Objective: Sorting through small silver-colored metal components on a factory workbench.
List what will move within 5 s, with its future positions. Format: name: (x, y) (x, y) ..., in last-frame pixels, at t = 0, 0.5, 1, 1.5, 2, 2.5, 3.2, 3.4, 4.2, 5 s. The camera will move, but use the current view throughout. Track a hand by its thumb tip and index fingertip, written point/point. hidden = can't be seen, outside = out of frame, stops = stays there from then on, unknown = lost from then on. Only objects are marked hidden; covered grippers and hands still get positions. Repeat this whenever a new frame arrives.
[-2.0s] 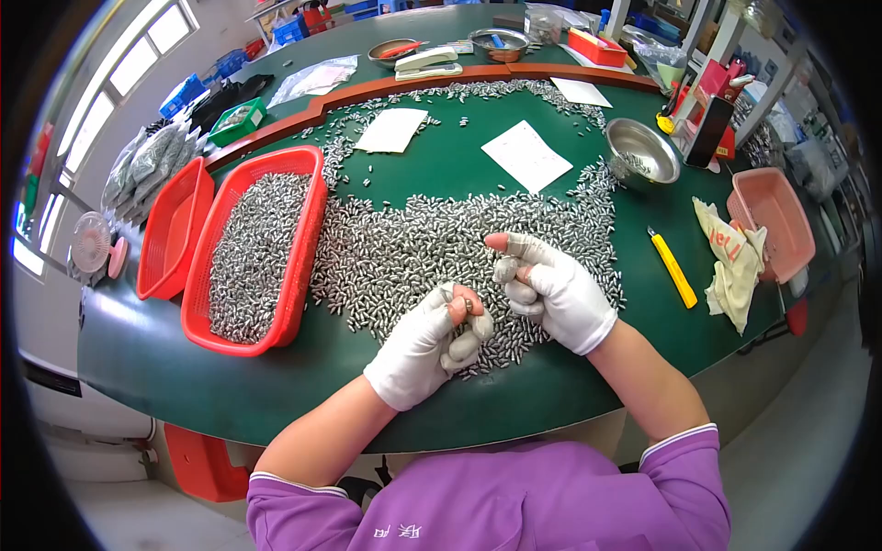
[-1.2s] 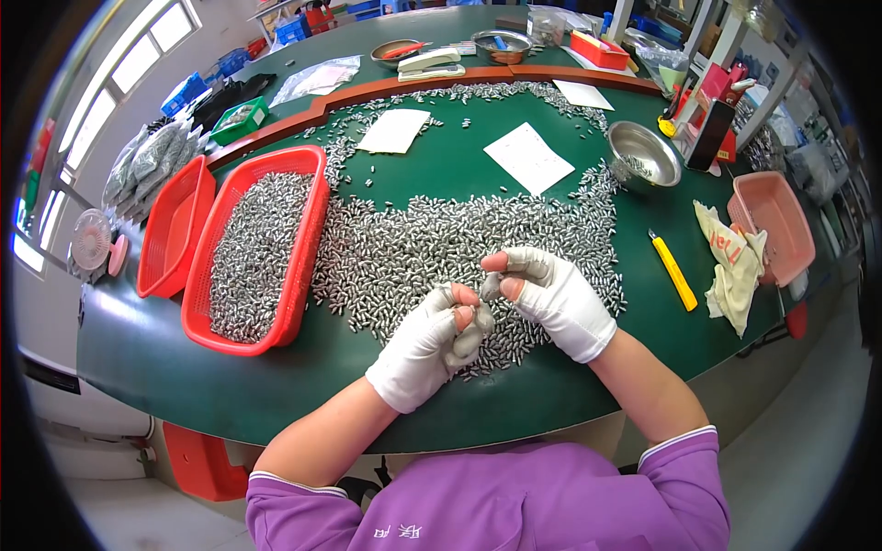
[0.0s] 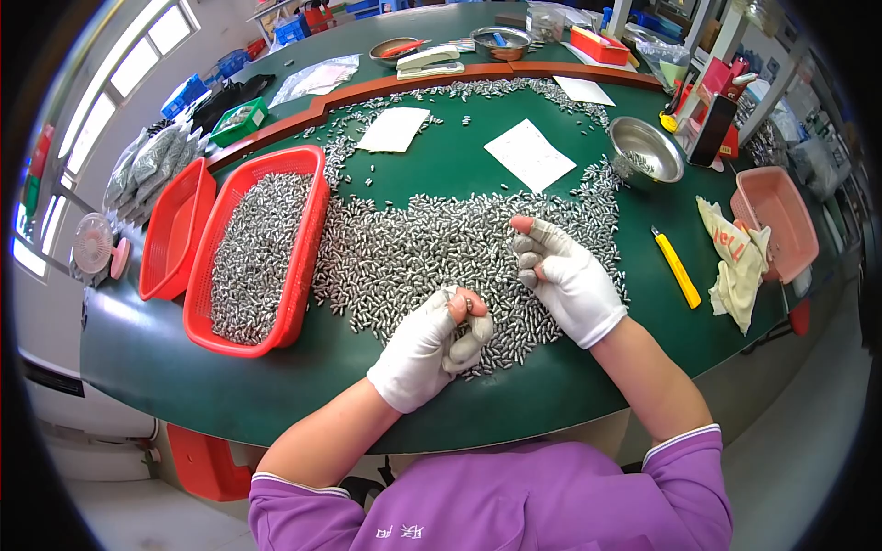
left hand: (458, 293)/(478, 311) (460, 295)/(477, 308) (463, 302)/(474, 312) (469, 316)/(473, 308) (479, 312)/(484, 316) (480, 312)/(488, 310) (466, 304)/(476, 313) (469, 315)/(478, 307) (480, 316)/(479, 313) (463, 302)/(475, 317)
right hand: (532, 270)/(513, 224) (534, 261)/(512, 218) (508, 275)/(495, 240) (496, 293)/(481, 264) (491, 312)/(473, 264) (494, 311)/(466, 268) (510, 278)/(517, 270) (499, 289)/(504, 279) (487, 322)/(486, 302) (487, 320)/(487, 296)

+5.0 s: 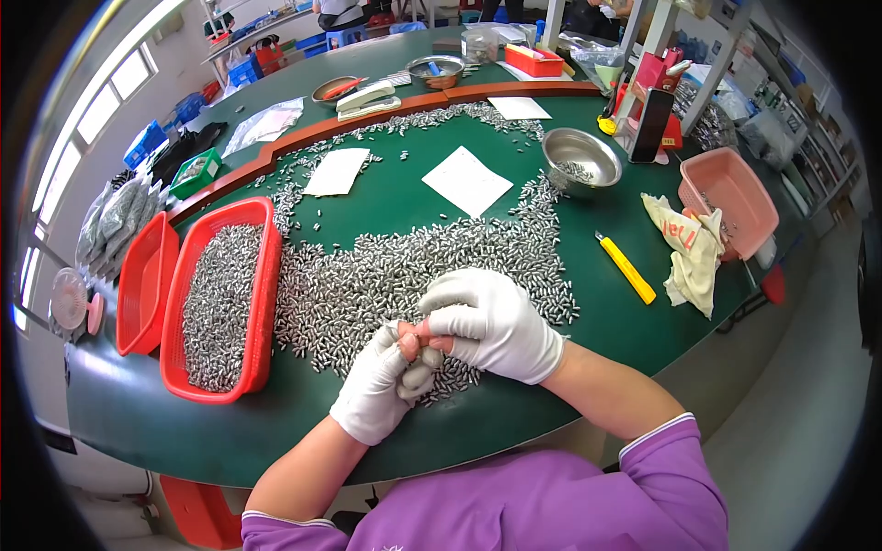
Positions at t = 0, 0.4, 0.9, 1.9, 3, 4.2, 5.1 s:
handful of small silver metal components: (412, 339) (410, 338) (405, 339) (391, 339) (372, 319) (399, 345) (414, 331)
left hand: (408, 334)/(424, 345) (399, 332)/(417, 341) (397, 333)/(413, 343) (393, 330)/(400, 339) (362, 310)/(375, 318) (403, 345)/(410, 343) (413, 322)/(425, 332)
right hand: (435, 347)/(429, 325) (445, 323)/(439, 301) (450, 306)/(453, 297) (492, 238)/(485, 223) (449, 301)/(450, 294) (420, 348)/(424, 332) (433, 334)/(425, 322)

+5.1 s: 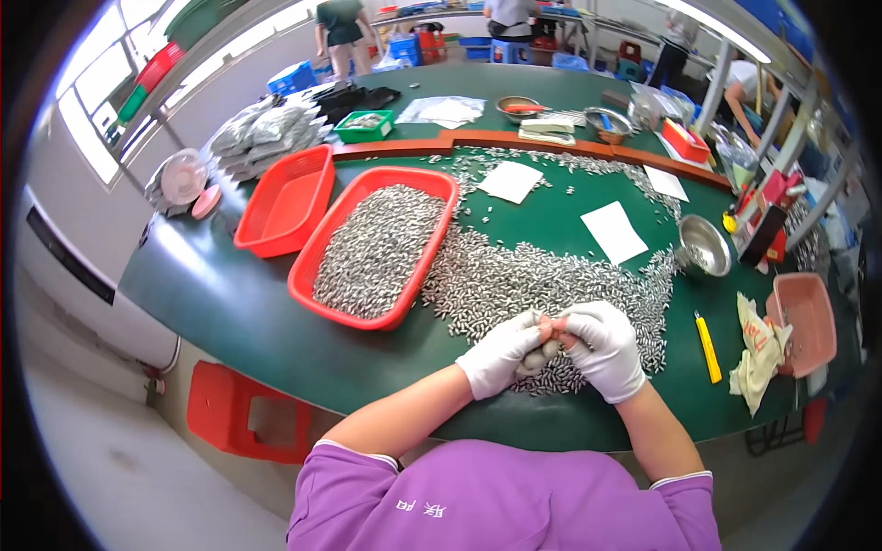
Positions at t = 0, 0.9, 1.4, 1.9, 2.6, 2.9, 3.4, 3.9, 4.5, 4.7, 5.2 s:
handful of small silver metal components: (547, 329) (528, 345) (528, 344) (532, 348) (569, 313) (554, 324) (542, 325) (533, 334) (505, 308) (506, 299) (526, 327)
left hand: (551, 322)/(552, 334) (533, 335)/(533, 341) (537, 338)/(536, 341) (538, 343)/(541, 347) (574, 311)/(578, 316) (562, 319)/(565, 327) (548, 320)/(549, 329) (536, 327)/(538, 338) (501, 298)/(513, 303) (503, 291)/(515, 298) (532, 325)/(532, 330)
right hand: (560, 337)/(562, 324) (542, 345)/(544, 338) (544, 345)/(546, 338) (544, 351)/(550, 342) (581, 319)/(590, 310) (562, 331)/(571, 320) (549, 335)/(557, 325) (543, 339)/(546, 330) (540, 319)/(553, 301) (541, 316)/(547, 306) (541, 342)/(542, 324)

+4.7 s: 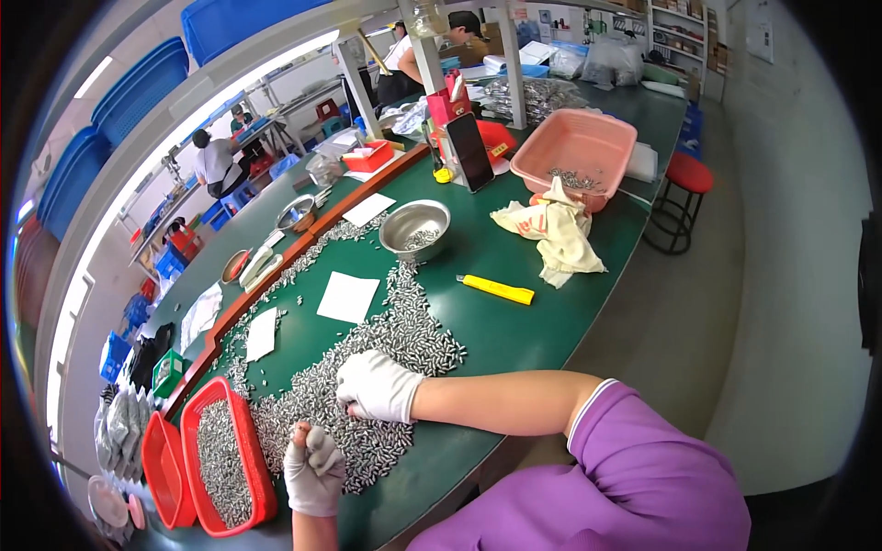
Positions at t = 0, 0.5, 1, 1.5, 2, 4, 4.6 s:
handful of small silver metal components: (300, 434) (326, 441) (330, 440) (338, 433) (345, 428) (338, 420) (333, 438)
left hand: (295, 430)/(303, 428) (323, 438)/(335, 437) (328, 433)/(347, 433) (340, 428)/(347, 425) (348, 422)/(351, 420) (339, 417)/(345, 415) (330, 436)/(347, 431)
right hand: (352, 412)/(351, 400) (340, 442)/(325, 432) (343, 435)/(327, 428) (345, 430)/(333, 421) (349, 427)/(344, 417) (372, 367)/(392, 354) (351, 433)/(340, 424)

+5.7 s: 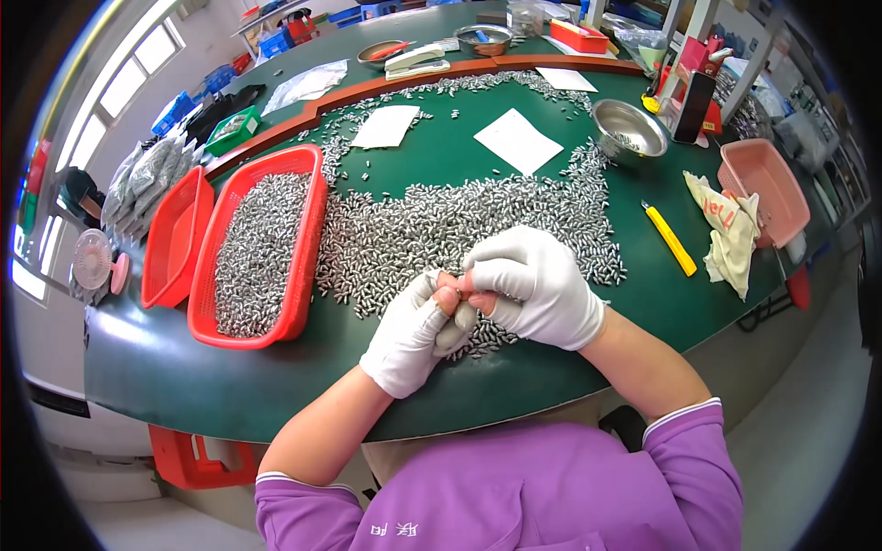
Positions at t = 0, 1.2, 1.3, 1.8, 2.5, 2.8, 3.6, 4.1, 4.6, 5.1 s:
left hand: (449, 285)/(460, 299) (442, 275)/(457, 290) (440, 274)/(455, 289) (445, 278)/(454, 284) (463, 293)/(464, 296) (457, 283)/(463, 292) (445, 281)/(461, 284) (460, 289)/(463, 290) (455, 284)/(469, 290) (438, 274)/(448, 281)
right hand: (476, 302)/(471, 282) (485, 265)/(489, 256) (486, 265)/(489, 256) (485, 270)/(489, 261) (474, 299)/(468, 274) (475, 292)/(473, 274) (485, 267)/(491, 253) (470, 291)/(466, 276) (470, 294)/(469, 275) (484, 279)/(478, 254)

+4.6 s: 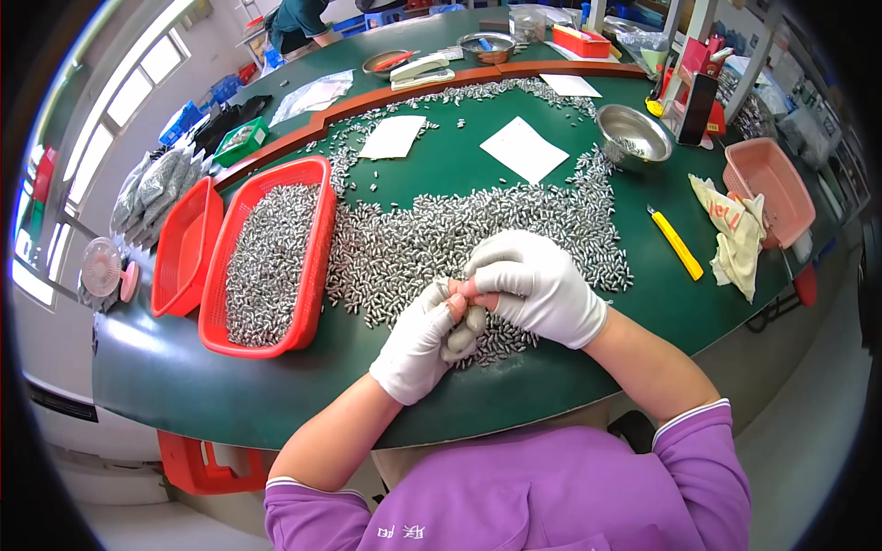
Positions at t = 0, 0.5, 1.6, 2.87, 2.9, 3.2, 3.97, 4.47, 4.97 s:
handful of small silver metal components: (455, 298) (447, 290) (434, 283) (437, 289) (437, 289) (436, 289) (431, 265) (306, 476) (293, 506)
left hand: (462, 295)/(476, 300) (445, 286)/(456, 293) (431, 275)/(437, 285) (442, 291)/(440, 285) (442, 291)/(440, 285) (446, 293)/(443, 287) (435, 252)/(439, 262) (296, 463)/(307, 474) (289, 502)/(299, 503)
right hand: (477, 305)/(476, 286) (491, 290)/(485, 264) (475, 79)/(472, 71) (463, 282)/(463, 265) (464, 282)/(464, 265) (461, 285)/(469, 267) (475, 245)/(482, 234) (498, 206)/(503, 198) (286, 499)/(291, 481)

